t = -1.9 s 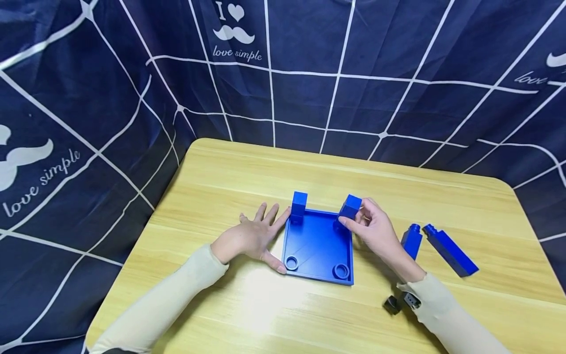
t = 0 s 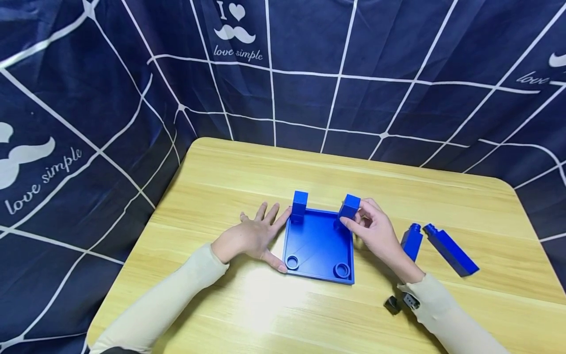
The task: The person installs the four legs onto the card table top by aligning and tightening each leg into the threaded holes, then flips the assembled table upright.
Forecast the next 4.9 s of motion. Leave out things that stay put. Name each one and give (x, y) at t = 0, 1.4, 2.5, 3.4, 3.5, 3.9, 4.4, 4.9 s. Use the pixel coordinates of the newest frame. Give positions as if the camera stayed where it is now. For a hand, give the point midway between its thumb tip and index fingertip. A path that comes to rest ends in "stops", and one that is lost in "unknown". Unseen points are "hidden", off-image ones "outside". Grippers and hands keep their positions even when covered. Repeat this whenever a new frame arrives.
right hand: (358, 221) (357, 219) (375, 212) (452, 222) (458, 224) (478, 237) (490, 251) (481, 258)

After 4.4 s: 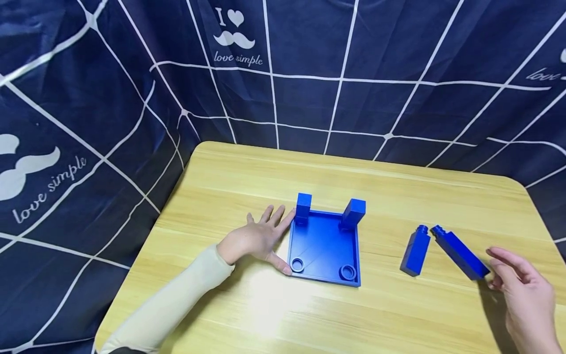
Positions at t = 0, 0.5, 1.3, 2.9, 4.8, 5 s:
blue square table leg: (462, 254) (458, 253) (456, 254) (469, 239) (427, 233) (422, 231)
right hand: (500, 254) (491, 261) (480, 267) (493, 254) (461, 235) (455, 228)

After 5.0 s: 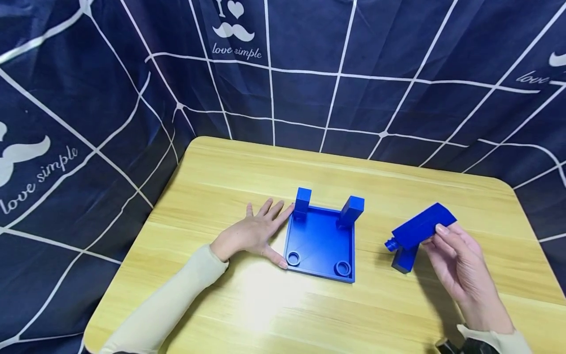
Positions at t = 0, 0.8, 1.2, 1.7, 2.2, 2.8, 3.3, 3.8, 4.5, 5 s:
blue square table leg: (423, 227) (404, 223) (383, 222) (344, 230) (314, 238) (302, 241) (298, 244) stops
right hand: (449, 226) (426, 221) (404, 220) (364, 224) (332, 232) (319, 236) (311, 242) (307, 248) stops

